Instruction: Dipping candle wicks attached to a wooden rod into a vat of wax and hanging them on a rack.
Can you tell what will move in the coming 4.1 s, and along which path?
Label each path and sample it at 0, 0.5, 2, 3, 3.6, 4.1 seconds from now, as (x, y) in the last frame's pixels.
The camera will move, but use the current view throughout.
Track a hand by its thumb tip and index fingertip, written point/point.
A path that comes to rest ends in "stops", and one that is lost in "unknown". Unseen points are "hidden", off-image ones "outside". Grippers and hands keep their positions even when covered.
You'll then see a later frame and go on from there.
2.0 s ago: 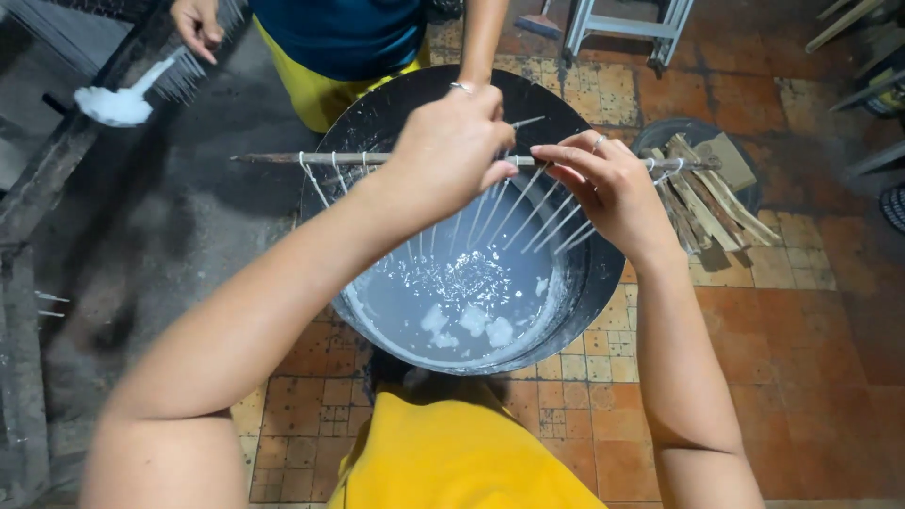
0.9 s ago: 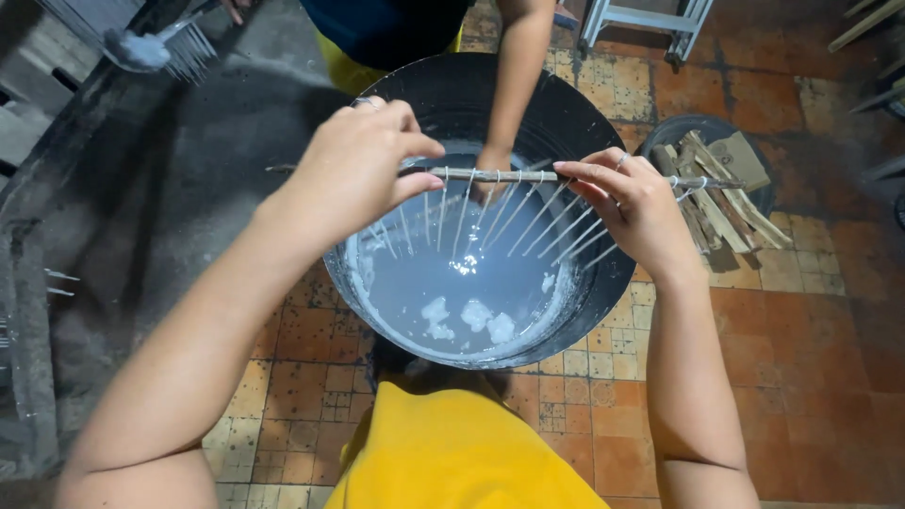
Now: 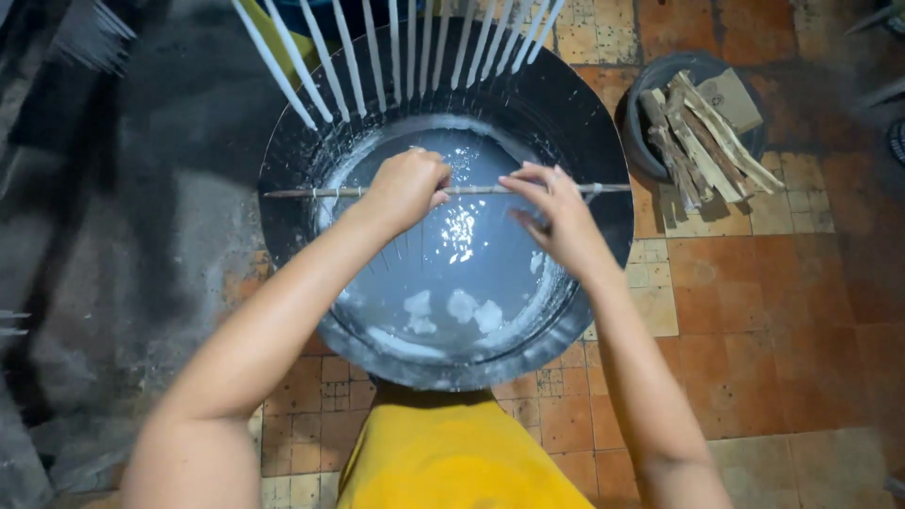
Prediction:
wooden rod with hanging candle wicks: (447, 189) (433, 213) (445, 188) (476, 232) (479, 249) (446, 206)
left hand: (443, 199)/(439, 193) (431, 217)/(429, 214) (447, 198)/(438, 185) (466, 241)/(455, 228) (465, 254)/(458, 244) (434, 213)/(431, 209)
right hand: (512, 217)/(499, 185) (486, 268)/(474, 249) (526, 208)/(511, 177) (587, 249)/(566, 228) (564, 276)/(555, 242) (508, 291)/(522, 304)

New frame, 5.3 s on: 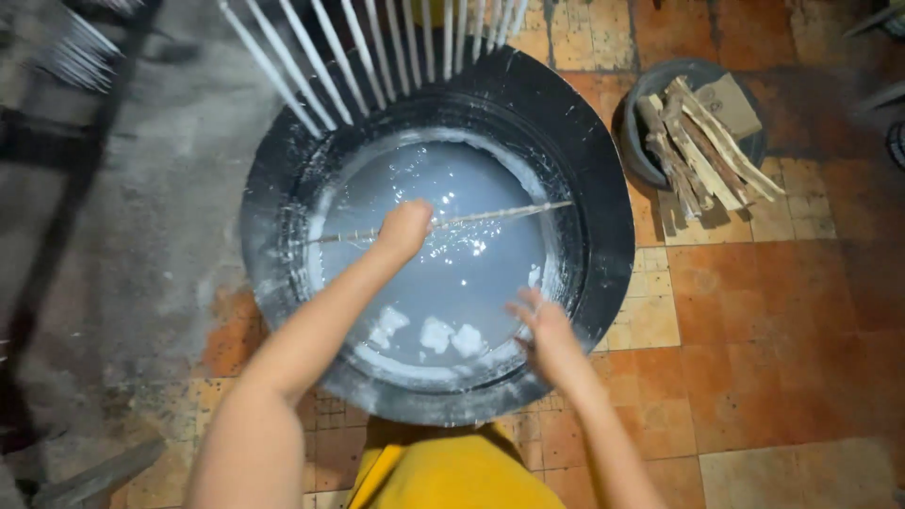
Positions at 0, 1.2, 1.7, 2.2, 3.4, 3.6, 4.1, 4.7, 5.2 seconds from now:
wooden rod with hanging candle wicks: (438, 223) (421, 257) (421, 210) (422, 192) (430, 248) (435, 233) (448, 203) (445, 257) (448, 298)
left hand: (426, 226)/(423, 223) (414, 263)/(399, 252) (416, 221)/(405, 212) (406, 193)/(408, 191) (408, 254)/(420, 249) (416, 237)/(422, 234) (427, 214)/(419, 205) (438, 273)/(427, 258) (444, 303)/(432, 287)
right hand: (517, 342)/(506, 311) (614, 278)/(602, 252) (590, 261)/(597, 211) (491, 317)/(487, 288) (477, 338)/(473, 317) (486, 345)/(481, 323) (546, 331)/(545, 312) (542, 302)/(528, 269) (478, 318)/(471, 292)

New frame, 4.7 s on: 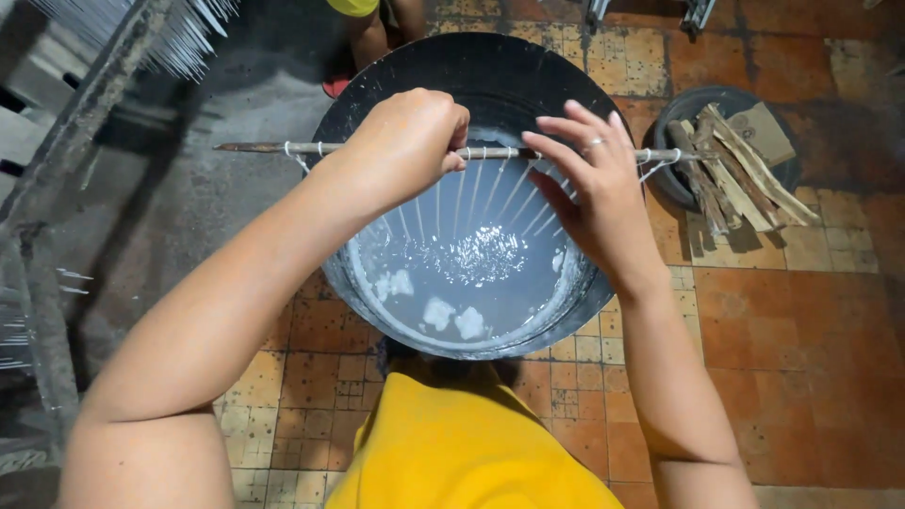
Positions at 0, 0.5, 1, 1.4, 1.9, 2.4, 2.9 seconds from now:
wooden rod with hanging candle wicks: (467, 153) (466, 169) (454, 159) (464, 148) (458, 212) (457, 215) (447, 127)
left hand: (460, 166)/(452, 153) (463, 182)/(454, 169) (452, 174)/(442, 159) (453, 157)/(444, 149) (446, 215)/(446, 214) (448, 220)/(448, 219) (440, 135)/(433, 124)
right hand: (537, 174)/(526, 136) (487, 181)/(483, 152) (480, 165)/(471, 147) (489, 155)/(488, 121) (528, 174)/(524, 160) (514, 269)/(513, 249) (516, 290)/(513, 264)

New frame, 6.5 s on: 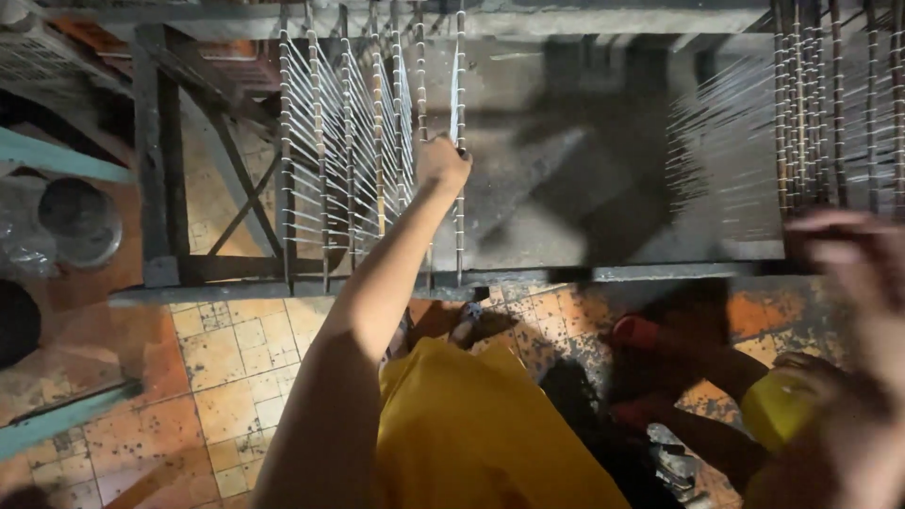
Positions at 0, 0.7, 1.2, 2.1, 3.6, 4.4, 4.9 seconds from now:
wooden rod with hanging candle wicks: (460, 141) (450, 158) (446, 151) stops
left hand: (477, 150)/(456, 162) (457, 163)/(447, 164) (497, 318)/(502, 303) (186, 269)/(240, 287) (567, 286)/(553, 297) (692, 263)/(652, 279) (676, 261)/(646, 280)
right hand: (765, 239)/(753, 230) (617, 303)/(616, 286) (442, 330)/(434, 329) (307, 269)/(304, 256) (759, 269)/(768, 270) (781, 230)/(818, 226) (808, 233)/(854, 232)

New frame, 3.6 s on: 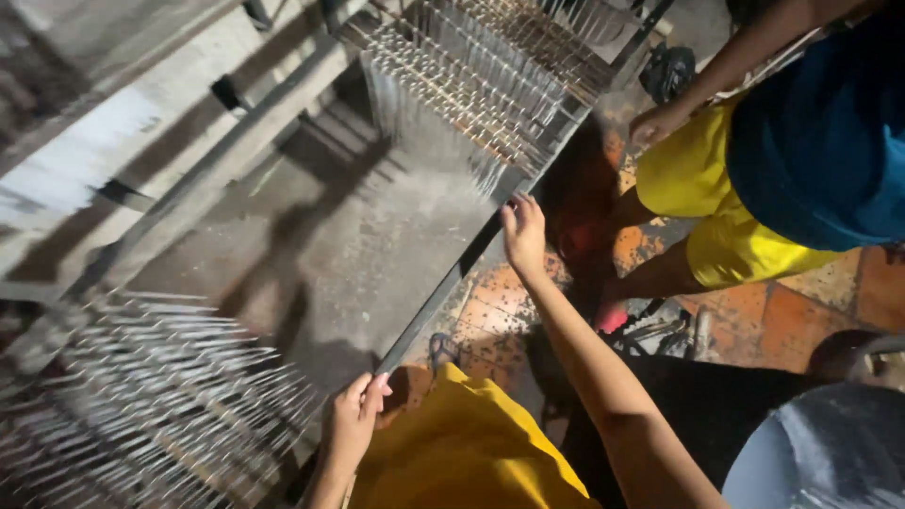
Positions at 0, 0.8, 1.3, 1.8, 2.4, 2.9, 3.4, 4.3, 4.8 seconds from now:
left hand: (382, 380)/(386, 395) (437, 276)/(430, 311) (427, 285)/(428, 314) (381, 357)/(388, 358) (370, 360)/(379, 372) (368, 359)/(377, 372) (370, 356)/(380, 371) outside outside
right hand: (503, 209)/(511, 201) (490, 168)/(509, 140) (509, 150)/(530, 123) (546, 127)/(550, 113) (547, 123)/(546, 119) (549, 125)/(549, 125) (545, 124)/(547, 120) outside unknown

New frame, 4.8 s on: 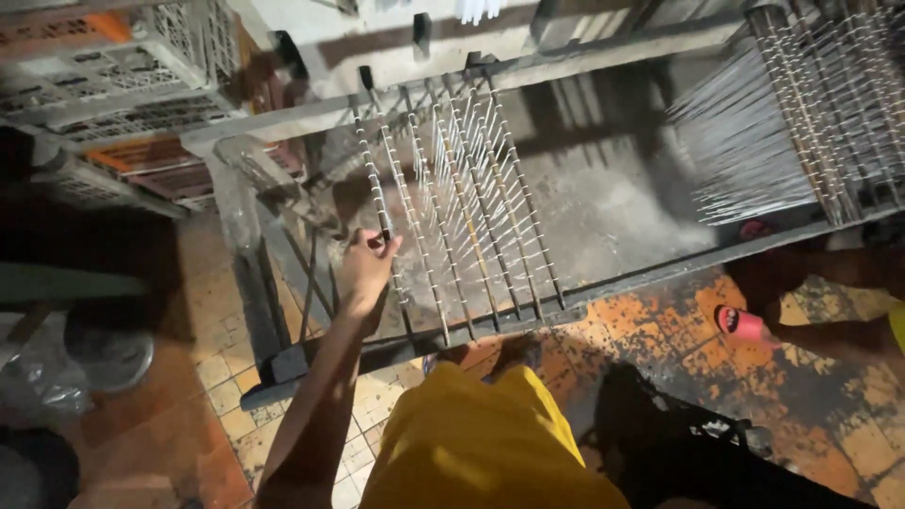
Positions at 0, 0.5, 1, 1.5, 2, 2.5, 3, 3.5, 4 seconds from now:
wooden rod with hanging candle wicks: (383, 226) (377, 226) (370, 291) outside outside outside outside outside outside
left hand: (400, 239)/(380, 241) (384, 240)/(375, 240) (415, 342)/(393, 334) outside outside outside outside outside outside

